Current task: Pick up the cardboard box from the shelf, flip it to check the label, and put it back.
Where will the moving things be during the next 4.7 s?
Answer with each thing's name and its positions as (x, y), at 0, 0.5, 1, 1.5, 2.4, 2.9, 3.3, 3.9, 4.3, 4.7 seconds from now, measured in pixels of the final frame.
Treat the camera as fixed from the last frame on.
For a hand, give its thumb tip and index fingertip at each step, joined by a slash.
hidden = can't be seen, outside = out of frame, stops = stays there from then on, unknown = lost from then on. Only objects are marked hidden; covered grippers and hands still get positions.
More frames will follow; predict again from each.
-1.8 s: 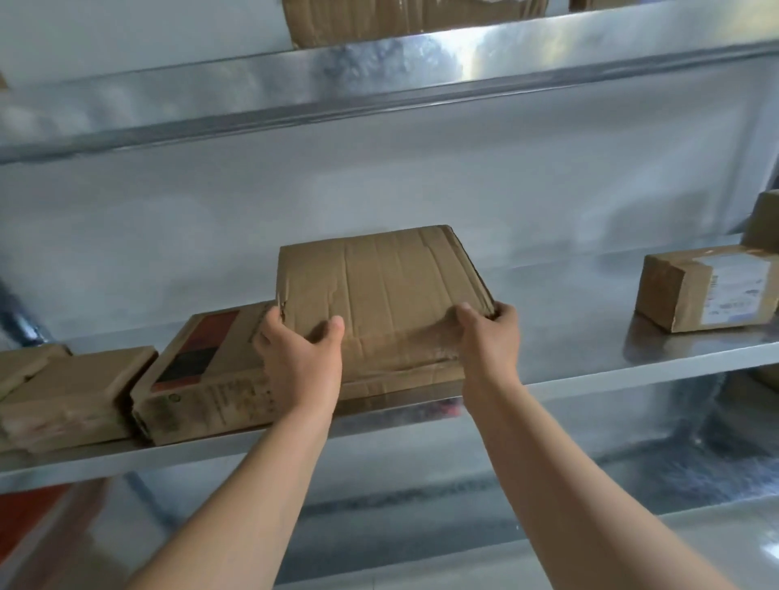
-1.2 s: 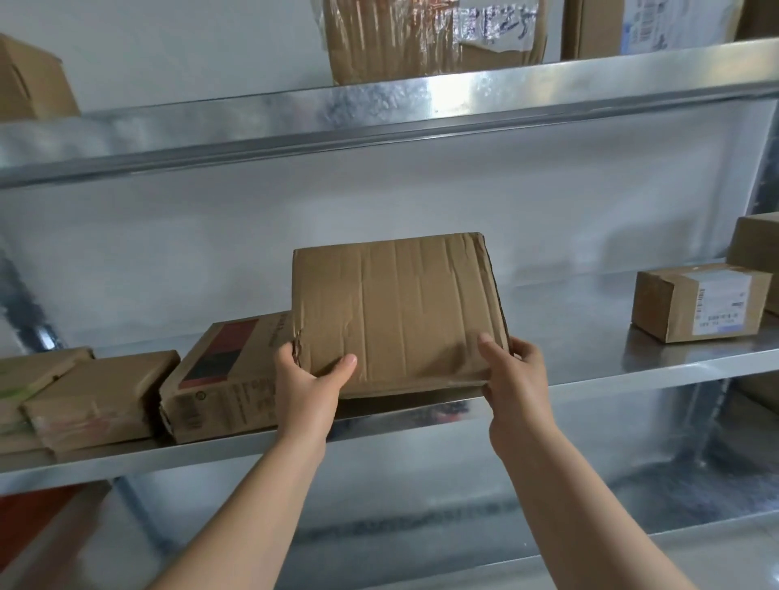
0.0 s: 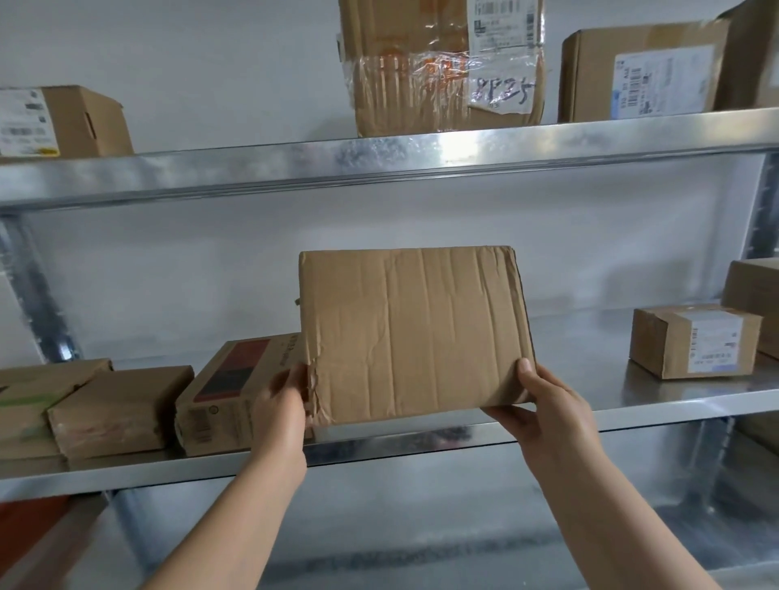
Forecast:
large creased cardboard box with white label: (414, 333) (399, 329) (407, 328) (400, 319) (453, 327) (444, 325) (445, 321) (401, 328) (404, 336) (423, 344)
left hand: (298, 361)/(306, 359) (291, 349)/(313, 349) (304, 334)/(318, 335) (338, 322)/(343, 326) (397, 341)/(396, 329) (393, 334)/(405, 319) (367, 335)/(370, 304) (294, 277)/(292, 302) (305, 301)/(300, 313) (338, 317)/(325, 328)
right hand: (514, 362)/(506, 359) (508, 367)/(493, 371) (507, 370)/(497, 368) (461, 331)/(464, 327) (493, 348)/(473, 348) (511, 347)/(487, 356) (521, 347)/(495, 350) (510, 345)/(463, 357) (504, 363)/(475, 370) (538, 355)/(515, 365)

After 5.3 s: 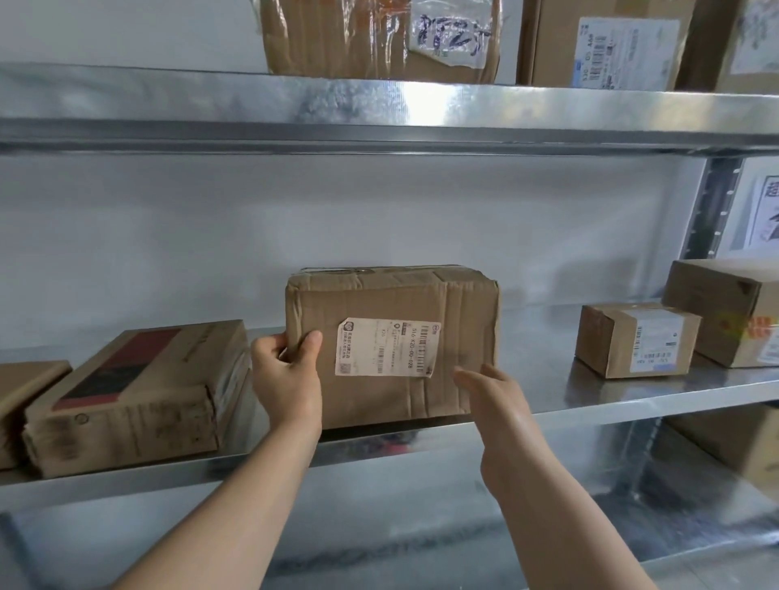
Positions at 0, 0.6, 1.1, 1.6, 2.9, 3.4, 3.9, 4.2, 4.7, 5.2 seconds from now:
large creased cardboard box with white label: (393, 346) (361, 347) stops
Royalstar cardboard box with red and black print: (141, 395) (141, 395) (141, 395) (141, 395) (168, 372) (116, 371) (108, 403) (101, 422) (106, 403) (98, 372)
left hand: (312, 329)/(292, 341) (314, 349)/(294, 351) (114, 390)/(117, 386) (6, 400)/outside (107, 366)/(102, 356) (11, 363)/(30, 343) outside/(8, 356) outside/(6, 381) outside/(49, 381) outside/(50, 376)
right hand: (452, 380)/(456, 366) (386, 382)/(400, 367) (237, 422)/(265, 417) (147, 415)/(138, 415) (206, 389)/(222, 367) (200, 377)/(203, 347) (204, 357)/(228, 362) (196, 353)/(226, 367) (195, 376)/(208, 383) (189, 432)/(202, 399)

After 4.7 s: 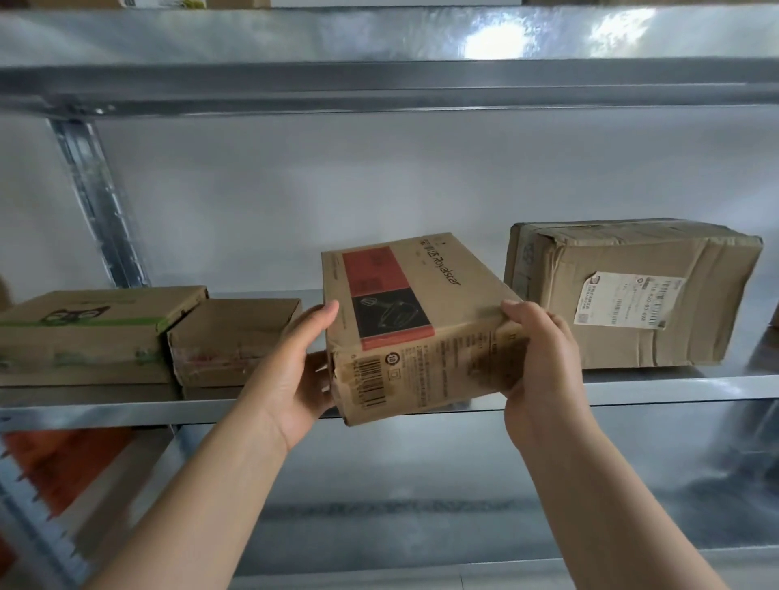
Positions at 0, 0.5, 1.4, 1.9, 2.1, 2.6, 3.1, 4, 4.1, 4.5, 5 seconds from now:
Royalstar cardboard box with red and black print: (421, 326) (398, 301) (407, 280) (414, 285) (404, 302) (406, 316) (411, 305) (384, 290) (383, 292) (357, 291) (375, 310)
left hand: (345, 307)/(348, 308) (339, 349)/(347, 304) (375, 326)/(330, 252) (388, 343)/(357, 255) (383, 353)/(378, 260) (399, 366)/(387, 267) (269, 267)/(280, 259) (272, 283)/(301, 291) (271, 286)/(300, 292) (285, 280)/(290, 280) (317, 312)/(300, 305)
right hand: (501, 306)/(510, 314) (478, 359)/(482, 331) (462, 325)/(492, 291) (484, 294)/(505, 258) (479, 277)/(504, 256) (482, 303)/(477, 292) (498, 300)/(475, 300) (500, 299)/(475, 293) (503, 301)/(473, 299) (493, 290)/(481, 307) (481, 287)/(442, 288)

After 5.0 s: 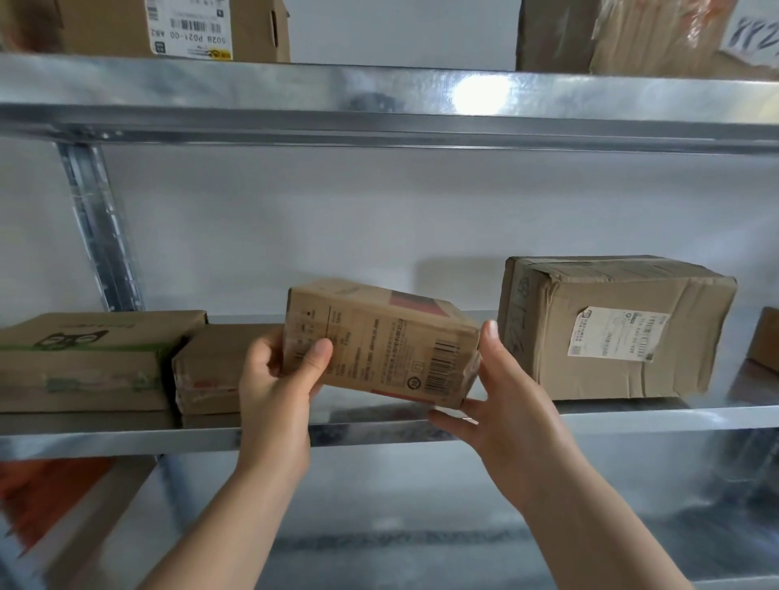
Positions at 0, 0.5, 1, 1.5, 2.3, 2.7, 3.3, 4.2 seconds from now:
Royalstar cardboard box with red and black print: (383, 342) (395, 339) (387, 318) (371, 313) (388, 317) (399, 328) (415, 347) (406, 343)
left hand: (328, 344)/(309, 335) (356, 349)/(319, 314) (324, 300)/(298, 298) (316, 315)/(302, 307) (329, 367)/(305, 272) (324, 383)/(314, 275) (329, 410)/(335, 287) (315, 332)/(333, 337)
right hand: (487, 323)/(447, 322) (480, 341)/(453, 353) (444, 364)/(435, 346) (423, 392)/(415, 365) (465, 348)/(475, 335) (492, 324)/(482, 312) (502, 346)/(476, 343) (489, 355)/(477, 325)

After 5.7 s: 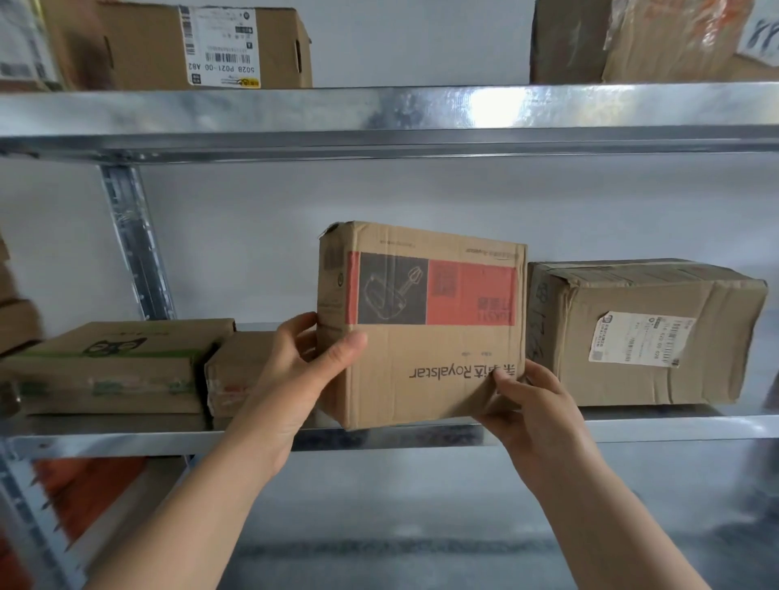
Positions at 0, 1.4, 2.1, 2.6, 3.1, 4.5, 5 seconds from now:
Royalstar cardboard box with red and black print: (422, 325) (424, 351) (407, 350) (430, 357) (436, 355) (413, 337) (429, 326)
left hand: (367, 340)/(338, 309) (367, 396)/(341, 303) (357, 387)/(385, 327) (316, 327)/(291, 294) (298, 297)/(340, 314) (401, 331)/(346, 307) (379, 311)/(380, 304)
right hand: (491, 376)/(491, 360) (524, 324)/(518, 340) (479, 357)/(453, 358) (510, 354)/(476, 355) (535, 398)/(471, 380) (435, 406)/(476, 303) (477, 402)/(499, 307)

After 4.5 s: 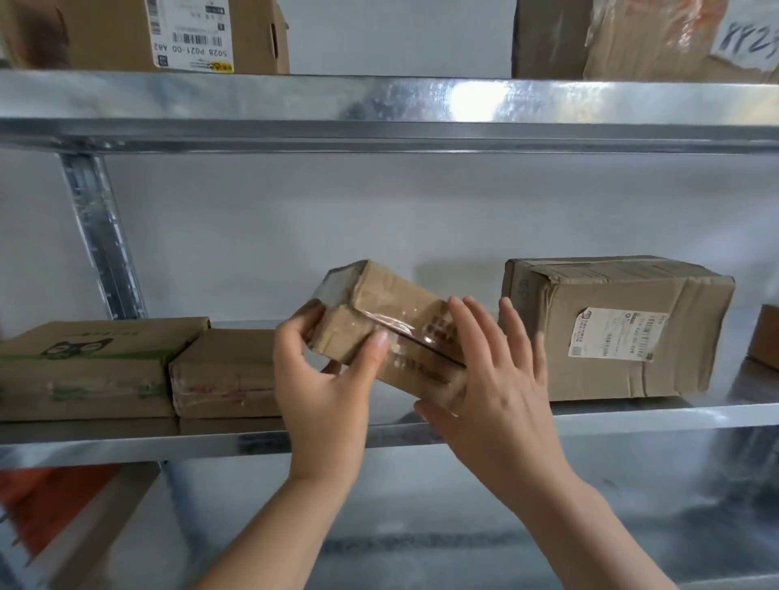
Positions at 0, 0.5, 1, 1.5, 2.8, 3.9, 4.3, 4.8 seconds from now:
Royalstar cardboard box with red and black print: (396, 335) (411, 323) (399, 338) (411, 349) (417, 355) stops
small plain cardboard box: (228, 372) (228, 372) (228, 372) (228, 372) (228, 372) (141, 360) (134, 330) (136, 309)
left hand: (383, 328)/(326, 305) (360, 308)/(361, 301) (315, 318)/(325, 328) (353, 349)/(348, 347) (191, 351)/(194, 365) (154, 349)/(209, 350) (150, 321)/(164, 301) (165, 335)/(170, 293)
right hand: (418, 404)/(460, 299) (460, 399)/(482, 303) (455, 399)/(483, 294) (461, 379)/(458, 336) (289, 391)/(280, 341) (274, 376)/(278, 356) (257, 350)/(290, 350) (280, 342)/(297, 330)

